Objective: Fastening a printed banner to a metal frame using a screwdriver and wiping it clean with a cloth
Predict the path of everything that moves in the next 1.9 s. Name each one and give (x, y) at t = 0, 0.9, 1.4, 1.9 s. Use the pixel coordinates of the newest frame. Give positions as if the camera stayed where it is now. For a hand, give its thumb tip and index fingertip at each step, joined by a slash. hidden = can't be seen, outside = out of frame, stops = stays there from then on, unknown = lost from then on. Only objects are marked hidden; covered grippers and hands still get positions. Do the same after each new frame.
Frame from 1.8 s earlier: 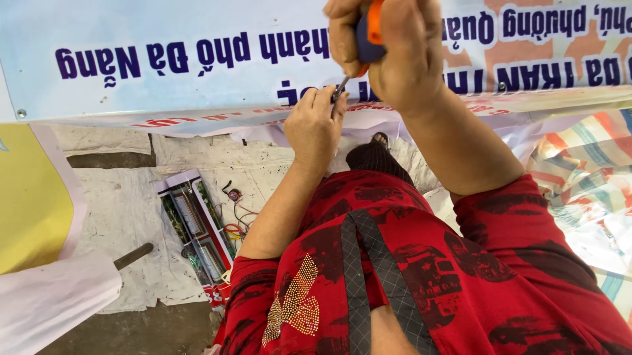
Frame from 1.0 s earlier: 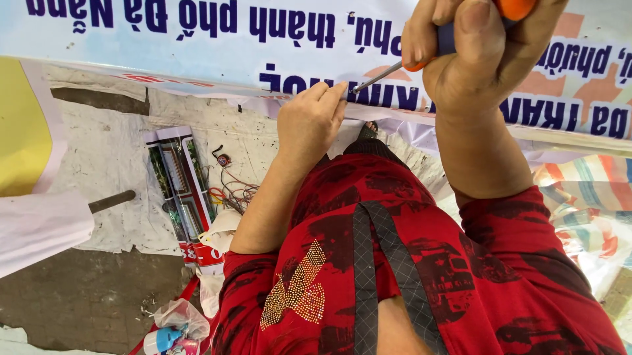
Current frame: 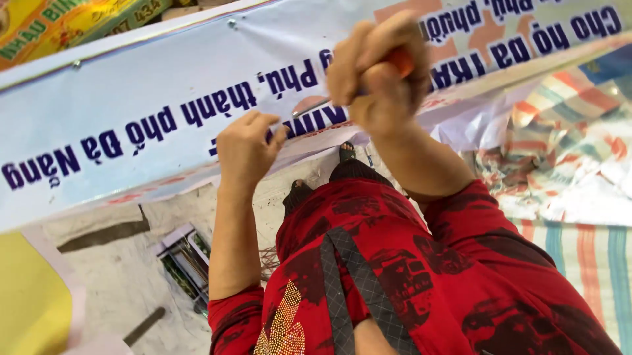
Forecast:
orange and blue screwdriver: (363, 84) (575, 48) (536, 35) (543, 44)
small silver screw: (294, 115) (438, 62) (440, 78) (451, 93)
left hand: (279, 123)/(273, 121) (242, 115)/(236, 113) (317, 113)/(297, 98) (133, 171)/(118, 172)
right hand: (380, 74)/(375, 60) outside outside/(587, 0) (599, 3)/(592, 7)

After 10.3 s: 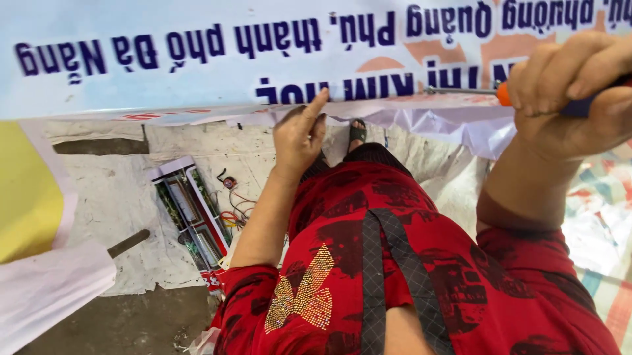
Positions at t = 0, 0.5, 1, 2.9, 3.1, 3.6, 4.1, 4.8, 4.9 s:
orange and blue screwdriver: (509, 94) (520, 86) (525, 71) outside outside outside outside outside outside
small silver screw: (428, 90) (431, 89) (430, 79) outside outside (543, 130) (516, 127) (522, 128) (523, 129)
left hand: (319, 116)/(323, 90) (240, 109)/(226, 90) (225, 107)/(192, 86) (176, 104)/(164, 88) (185, 124)/(173, 113) (491, 138)/(505, 124) (494, 124)/(486, 123) (493, 128)/(496, 119) (493, 128)/(498, 119)
right hand: (628, 102)/(587, 90) (578, 81)/(561, 90) (588, 66)/(558, 77) outside outside outside outside outside outside

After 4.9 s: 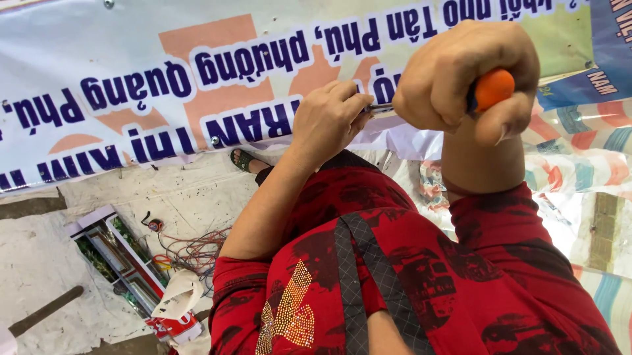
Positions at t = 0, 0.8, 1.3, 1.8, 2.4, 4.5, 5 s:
orange and blue screwdriver: (444, 99) (472, 90) (519, 88) (495, 96) (561, 91) hidden hidden
small silver screw: (368, 109) (404, 102) (434, 96) (433, 104) (471, 91) hidden hidden
left hand: (367, 112)/(366, 102) (367, 110)/(363, 105) (367, 108)/(361, 109) (349, 113)/(343, 75) (314, 102)/(307, 99) (172, 96)/(166, 110) (137, 74)/(122, 102)
right hand: (489, 138)/(466, 120) (451, 115)/(513, 61) outside/(623, 52) (576, 93)/(572, 66) outside unknown

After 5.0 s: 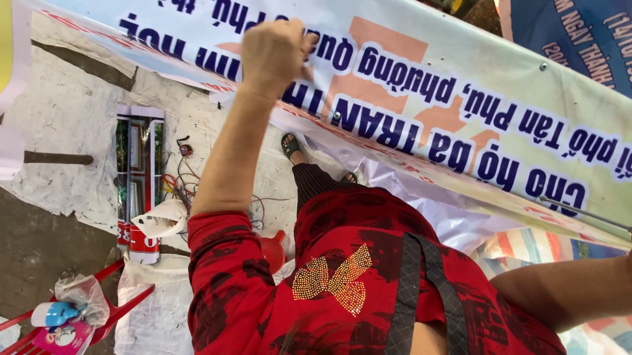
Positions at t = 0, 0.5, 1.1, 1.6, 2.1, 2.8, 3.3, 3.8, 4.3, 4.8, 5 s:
orange and blue screwdriver: hidden hidden outside outside (628, 180) (544, 153) (481, 147) (459, 140) (449, 143) (444, 130) (439, 123)
small silver screw: hidden hidden hidden (581, 172) (565, 164) (469, 147) (412, 147) (392, 140) stops
left hand: (315, 34)/(289, 46) (349, 52)/(331, 65) (375, 42)/(351, 59) (399, 55)/(380, 70) (394, 62)/(377, 75) (412, 153)/(412, 139) (413, 151)/(406, 144) (396, 143)/(389, 133) stops

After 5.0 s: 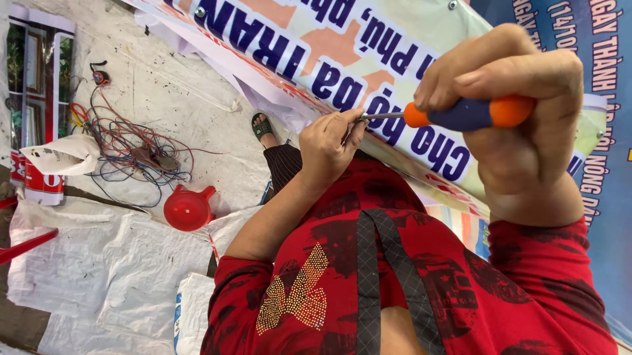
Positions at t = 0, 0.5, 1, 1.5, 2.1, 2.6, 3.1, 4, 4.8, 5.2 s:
orange and blue screwdriver: (423, 114) (423, 132) (429, 130) (431, 127) (436, 125) (421, 125) (431, 119) (456, 138) (476, 121) (473, 155)
small silver screw: (361, 117) (362, 118) (363, 118) (363, 118) (366, 119) (362, 119) (369, 122) (376, 117) (396, 120) (400, 127)
right hand: (453, 137)/(478, 94) (464, 184)/(489, 130) (438, 176)/(519, 110) (441, 166)/(465, 133) (434, 165)/(484, 112) (445, 164)/(453, 114) (477, 150)/(498, 112) (579, 183)/(529, 199) outside/(550, 148) (589, 223)/(528, 226)

